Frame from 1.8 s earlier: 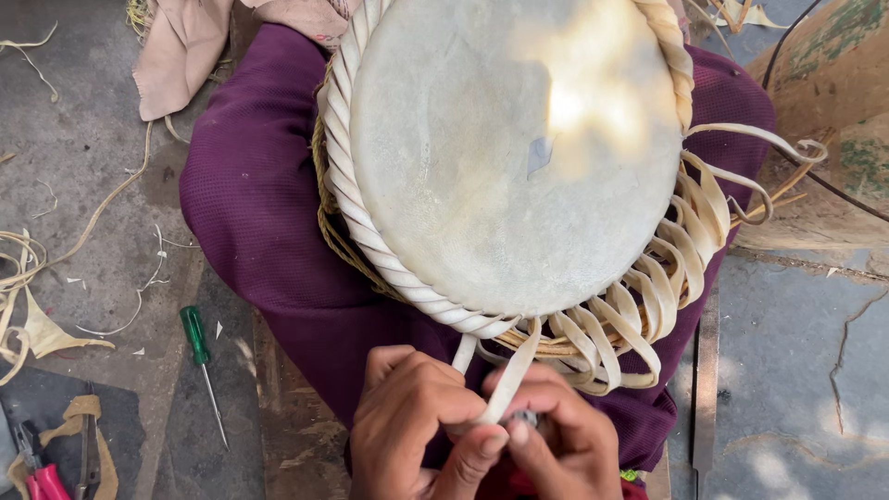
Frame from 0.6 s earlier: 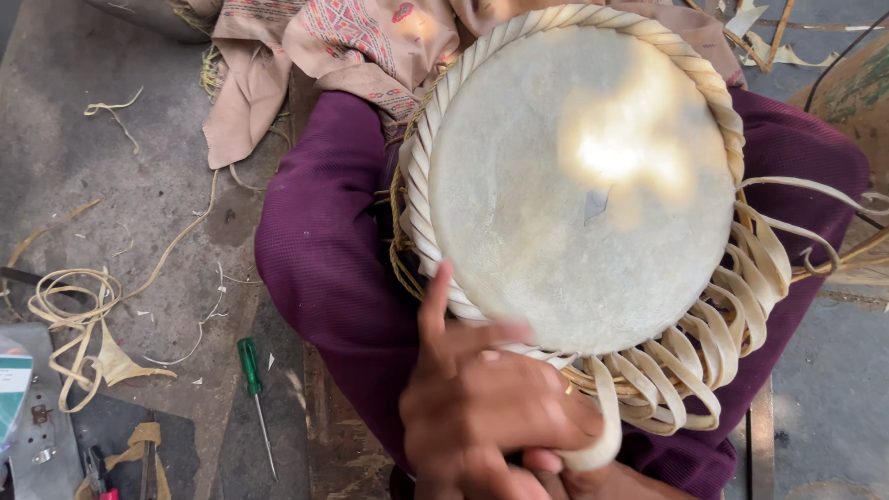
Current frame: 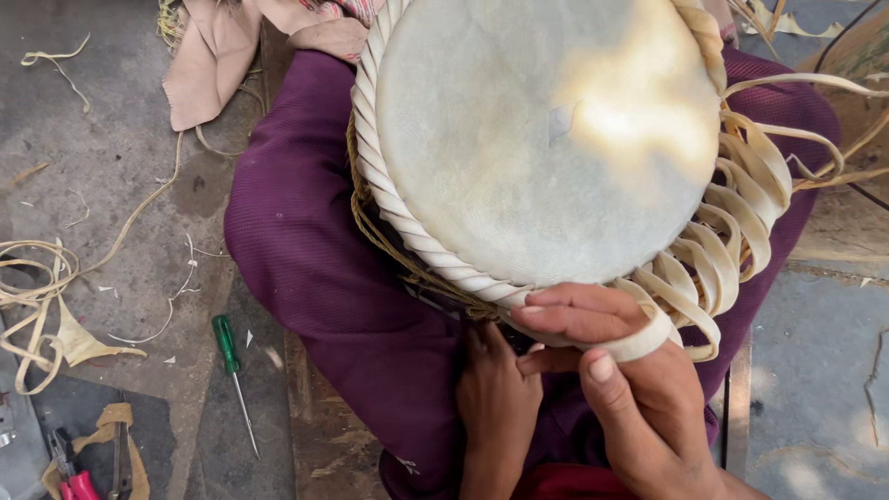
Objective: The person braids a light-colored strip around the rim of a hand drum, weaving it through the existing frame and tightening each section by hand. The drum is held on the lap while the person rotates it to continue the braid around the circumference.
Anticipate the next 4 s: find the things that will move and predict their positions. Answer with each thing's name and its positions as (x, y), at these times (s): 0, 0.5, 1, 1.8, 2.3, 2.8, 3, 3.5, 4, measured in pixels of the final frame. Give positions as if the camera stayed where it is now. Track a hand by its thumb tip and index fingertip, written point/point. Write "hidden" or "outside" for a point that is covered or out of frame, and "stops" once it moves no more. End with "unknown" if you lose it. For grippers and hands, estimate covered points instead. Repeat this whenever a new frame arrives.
round hide drumhead with braided rim: (546, 118) (544, 126) (540, 128) (542, 130) (585, 161) (544, 172) (545, 172) (543, 174) (543, 167)
cream rawhide lacing strip: (639, 340) (572, 397) (569, 383) (584, 356) (582, 375) (583, 392) (593, 409) (632, 436) (560, 408)
small grey rag: hidden hidden (587, 428) (545, 362) hidden hidden hidden (545, 456) (542, 435)
left hand: (533, 332)/(492, 303) (547, 312)/(527, 286) (573, 438)/(555, 426) (578, 329)/(569, 342) (537, 318)/(537, 311) (511, 332)/(525, 312) (490, 364)/(510, 340) (518, 422)/(536, 404) (507, 429)/(515, 411)
right hand: (604, 359)/(552, 321) (590, 395)/(591, 372) (588, 440)/(585, 402) (547, 371)/(551, 340) (514, 360)/(511, 381) (504, 377)/(522, 378) (498, 423)/(499, 402) (568, 460)/(562, 413) (562, 456)/(566, 412)

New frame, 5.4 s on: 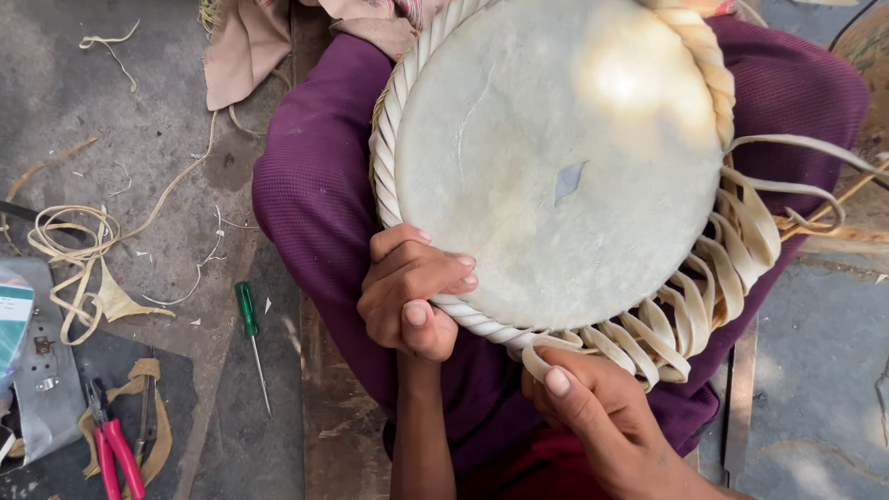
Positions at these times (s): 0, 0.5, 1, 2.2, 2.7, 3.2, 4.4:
round hide drumhead with braided rim: (558, 160) (582, 217) (575, 170) (579, 180) (581, 182) (587, 204) (543, 155)
cream rawhide lacing strip: (536, 361) (630, 415) (652, 395) (586, 362) (564, 374) (607, 383) (565, 414)
small grey rag: hidden hidden (595, 390) hidden hidden hidden (670, 413)
left hand: (415, 309)/(459, 284) (456, 345)/(486, 319) (565, 375)/(569, 377) (506, 327)/(527, 356) (601, 400)/(602, 352) (601, 432)/(610, 442) (549, 365)/(536, 360)
right hand: (560, 370)/(552, 413) (671, 418)/(658, 469) (623, 407)/(625, 379) (513, 334)/(515, 339) (537, 405)/(546, 413) (592, 412)/(563, 429) (658, 418)/(667, 400)

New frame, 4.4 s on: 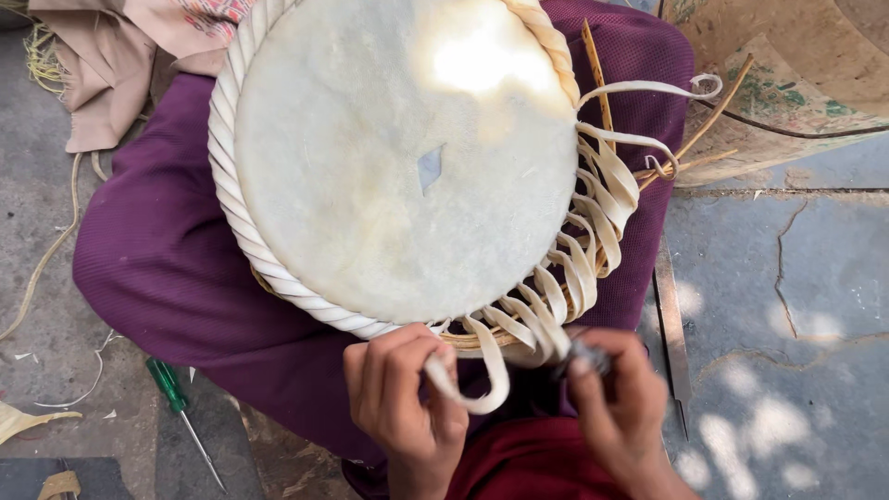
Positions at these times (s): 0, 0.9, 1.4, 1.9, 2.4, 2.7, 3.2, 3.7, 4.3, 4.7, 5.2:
round hide drumhead with braided rim: (406, 146) (388, 124) (390, 114) (397, 115) (403, 129) (403, 118) (407, 128) (405, 121) (410, 115) (424, 130) (414, 116)
cream rawhide lacing strip: (486, 389) (424, 387) (462, 368) (461, 325) (507, 332) (561, 299) (525, 300) (583, 274) (590, 265) (642, 309) (621, 282)
small grey rag: (583, 358) (497, 367) (499, 341) (506, 324) (539, 362) (565, 330) (595, 305) (622, 283) (558, 315) (590, 314) (625, 312)
left hand: (452, 346)/(440, 346) (402, 441)/(404, 421) (387, 317)/(386, 317) (365, 290)/(361, 266) (376, 299)/(377, 285) (379, 296)/(382, 281) (380, 286)/(378, 276) (390, 286)/(375, 271) (377, 287)/(375, 264) (413, 300)/(395, 287) (443, 311)/(402, 283)
right hand: (575, 366)/(579, 346) (478, 374)/(474, 332) (466, 345)/(464, 313) (479, 317)/(481, 305) (545, 317)/(504, 310) (561, 339)/(546, 320) (551, 307)/(538, 321) (640, 265)/(606, 268) (612, 283)/(586, 297) (681, 304)/(685, 333) (663, 302)/(633, 314)

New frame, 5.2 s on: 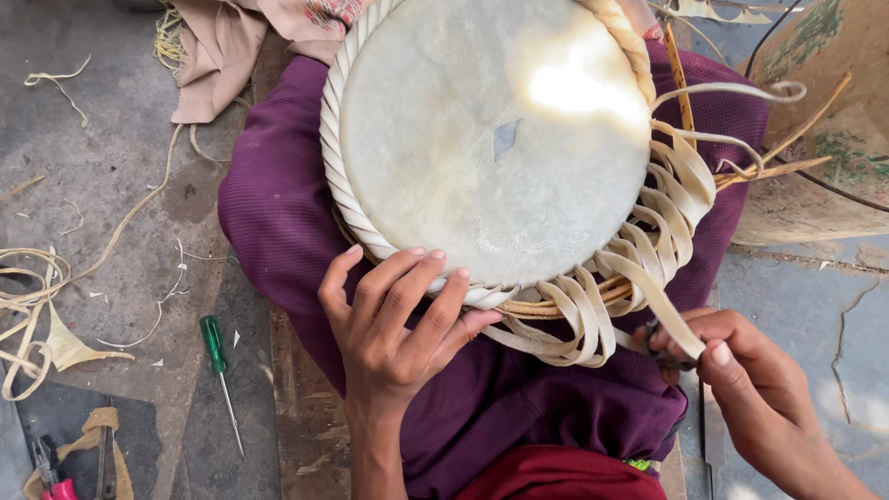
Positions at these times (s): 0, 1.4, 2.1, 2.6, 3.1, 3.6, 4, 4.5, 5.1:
cream rawhide lacing strip: (670, 319) (641, 322) (545, 374) (545, 357) (522, 358) (495, 336) (517, 339) (516, 338) (531, 350)
small grey rag: (670, 350) (690, 339) hidden hidden (558, 410) (550, 381) (524, 381) (547, 417) (471, 356)
left hand: (493, 315)/(461, 281) (526, 341)/(515, 329) (582, 459)/(531, 405) (580, 384)/(542, 375) (533, 431)/(511, 383) (515, 397)/(493, 387) (525, 402)/(504, 384) (529, 406)/(514, 376) (559, 420)/(518, 387)
right hand: (711, 345)/(677, 353) (662, 367)/(680, 322) (522, 420)/(515, 401) (489, 388)/(470, 350) (557, 421)/(560, 399) (605, 378)/(607, 363) (526, 445)/(558, 381) (534, 436)/(545, 431) (477, 389)/(466, 372)

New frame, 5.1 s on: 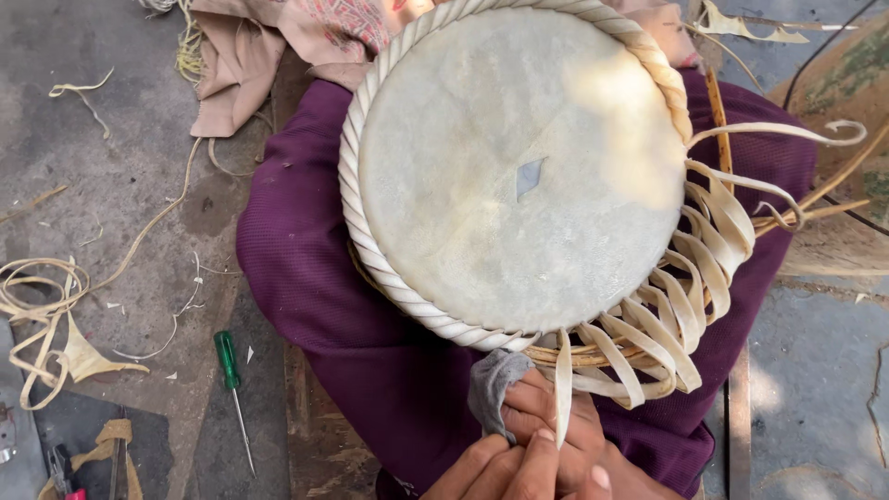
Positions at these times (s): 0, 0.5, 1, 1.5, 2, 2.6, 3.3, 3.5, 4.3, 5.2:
round hide drumhead with braided rim: (521, 169) (523, 165) (517, 164) (542, 173) (551, 175) (570, 186) (596, 230) (597, 230) (582, 244) (532, 175)
cream rawhide lacing strip: (563, 389) (481, 376) (402, 329) (487, 375) (534, 387) (545, 377) (650, 438) (607, 409) (619, 446) (610, 442)
small grey rag: (496, 389) (465, 389) (377, 342) (441, 361) (487, 385) (560, 434) outside (612, 467) (645, 486) (776, 446)
left hand: (598, 476)/(552, 434) (376, 341)/(420, 296) (304, 229)/(392, 246) (365, 262)/(437, 279) (377, 267)/(457, 277) (415, 300)/(483, 287) (515, 377)/(518, 361) (487, 425)/(522, 354) outside/(639, 493) (568, 393)/(555, 390)
right hand: (502, 425)/(491, 406) (485, 417)/(460, 398) (385, 382)/(389, 357) (467, 415)/(469, 394) (527, 425)/(517, 392) (560, 406)/(550, 398) (694, 473)/(650, 488) (642, 446)/(599, 430) (633, 494)/(592, 444) (845, 433)/(798, 433)

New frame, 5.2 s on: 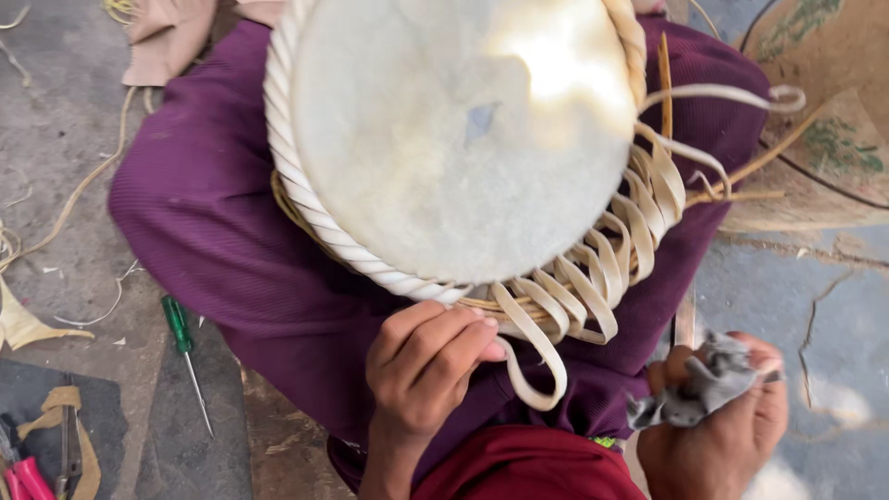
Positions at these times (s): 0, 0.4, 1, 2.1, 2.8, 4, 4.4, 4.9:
round hide drumhead with braided rim: (464, 108) (443, 86) (438, 81) (448, 110) (443, 119) (422, 99) (429, 97) (437, 105)
cream rawhide lacing strip: (539, 378) (548, 322) (472, 318) (599, 369) (622, 342) (588, 298) (589, 316) (567, 337)
small grey rag: (702, 381) (667, 374) (612, 364) (545, 407) (661, 396) (643, 333) hidden hidden
left hand: (503, 334)/(488, 330) (515, 351)/(479, 330) (495, 334)/(493, 328) (416, 285)/(441, 282) (432, 289)/(435, 286) (435, 303)/(448, 312) (440, 305)/(414, 276) (434, 283)/(421, 280)
right hand: (764, 365)/(722, 367) (541, 359)/(526, 336) (583, 315)/(593, 285) (592, 335)/(559, 326) (640, 308)/(636, 344) (614, 323)/(613, 297) (581, 317)/(570, 323) (615, 344)/(629, 354)

